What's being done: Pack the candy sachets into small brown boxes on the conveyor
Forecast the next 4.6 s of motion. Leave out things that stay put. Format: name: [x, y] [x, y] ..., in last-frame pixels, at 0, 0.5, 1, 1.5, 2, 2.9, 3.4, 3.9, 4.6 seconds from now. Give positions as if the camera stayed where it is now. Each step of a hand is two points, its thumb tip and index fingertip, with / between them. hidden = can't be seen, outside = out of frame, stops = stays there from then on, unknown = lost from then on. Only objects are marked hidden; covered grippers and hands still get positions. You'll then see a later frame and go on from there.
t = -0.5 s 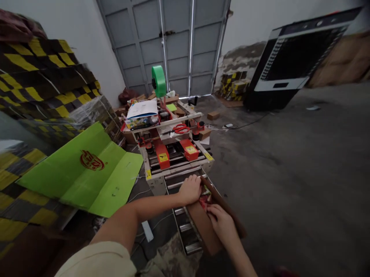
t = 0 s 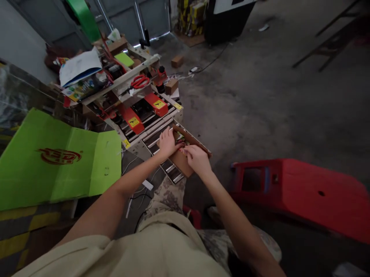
small brown box of candy sachets: [186, 153] [181, 156] [178, 153] hidden hidden hidden hidden hidden hidden
small brown box of candy sachets: hidden hidden hidden hidden hidden outside [243, 209] [172, 141] [181, 137]
left hand: [182, 142]/[174, 130] [173, 140]/[170, 129] [190, 177]/[189, 150] unknown
right hand: [188, 148]/[182, 146] [183, 160]/[178, 152] [194, 159]/[196, 150] [192, 179]/[195, 168] unknown

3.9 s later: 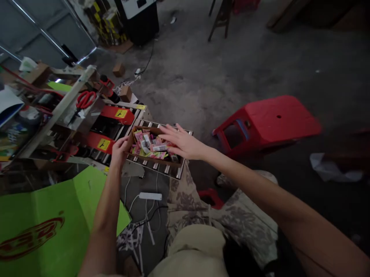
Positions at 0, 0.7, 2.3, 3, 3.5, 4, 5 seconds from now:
small brown box of candy sachets: [154, 145] [160, 137] hidden hidden hidden hidden hidden
small brown box of candy sachets: hidden hidden outside [184, 140] [155, 147] [167, 148] [169, 147]
left hand: [130, 142]/[131, 139] [150, 142]/[141, 130] outside unknown
right hand: [170, 150]/[159, 143] [166, 137]/[162, 126] unknown

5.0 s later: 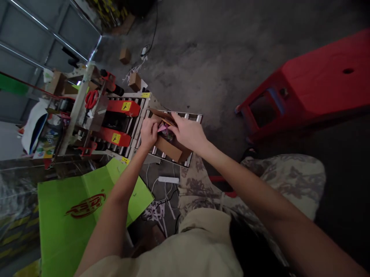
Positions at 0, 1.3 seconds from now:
left hand: [158, 124]/[159, 124] [158, 123]/[153, 119]
right hand: [170, 126]/[171, 111] [173, 136]/[164, 125]

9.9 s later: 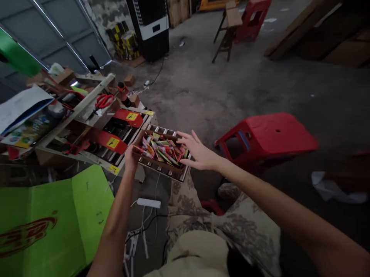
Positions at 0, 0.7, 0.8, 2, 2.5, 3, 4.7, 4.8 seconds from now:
small brown box of candy sachets: [163, 150] [168, 152] [168, 150] [169, 150] [151, 136] hidden hidden hidden
left hand: [135, 144]/[140, 143] [156, 138]/[155, 138] [157, 137]/[155, 140] [160, 143]/[156, 138] [171, 143]/[164, 133] [198, 156]/[197, 138] [149, 142]/[150, 142] [143, 139]/[148, 139]
right hand: [179, 160]/[173, 147] [161, 157]/[156, 154] [163, 148]/[157, 149] [173, 160]/[172, 148] [224, 175]/[219, 168] outside [195, 161]/[184, 158] [185, 162]/[175, 150]

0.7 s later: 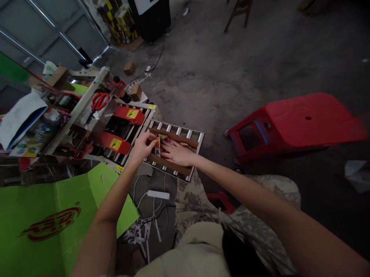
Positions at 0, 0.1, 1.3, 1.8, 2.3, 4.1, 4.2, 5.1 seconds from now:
small brown box of candy sachets: [171, 152] [171, 150] [172, 152] [150, 138] hidden hidden hidden hidden
left hand: [157, 139]/[156, 139] [158, 136]/[156, 139] [162, 145]/[157, 139] [173, 143]/[165, 132] [205, 154]/[203, 135] [151, 142]/[152, 141] [144, 140]/[149, 139] [157, 135]/[156, 136]
right hand: [163, 158]/[158, 154] [165, 150]/[159, 150] [176, 162]/[175, 149] [235, 178]/[230, 169] unknown

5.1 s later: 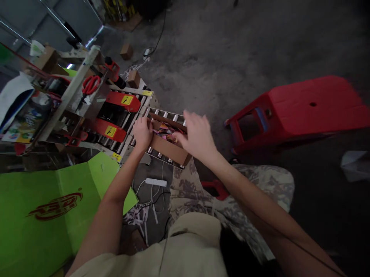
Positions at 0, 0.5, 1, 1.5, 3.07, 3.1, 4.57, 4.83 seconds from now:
small brown box of candy sachets: [168, 139] [170, 146] [173, 146] [173, 141] [177, 136] [177, 135] hidden hidden
left hand: [151, 123]/[151, 124] [169, 130]/[167, 133] [186, 152]/[177, 134] [184, 149]/[175, 137] [196, 159]/[195, 145] [196, 159]/[194, 144] outside/[366, 237] outside
right hand: [174, 134]/[177, 118] [175, 146]/[174, 131] [180, 147]/[176, 139] [181, 147]/[180, 134] unknown

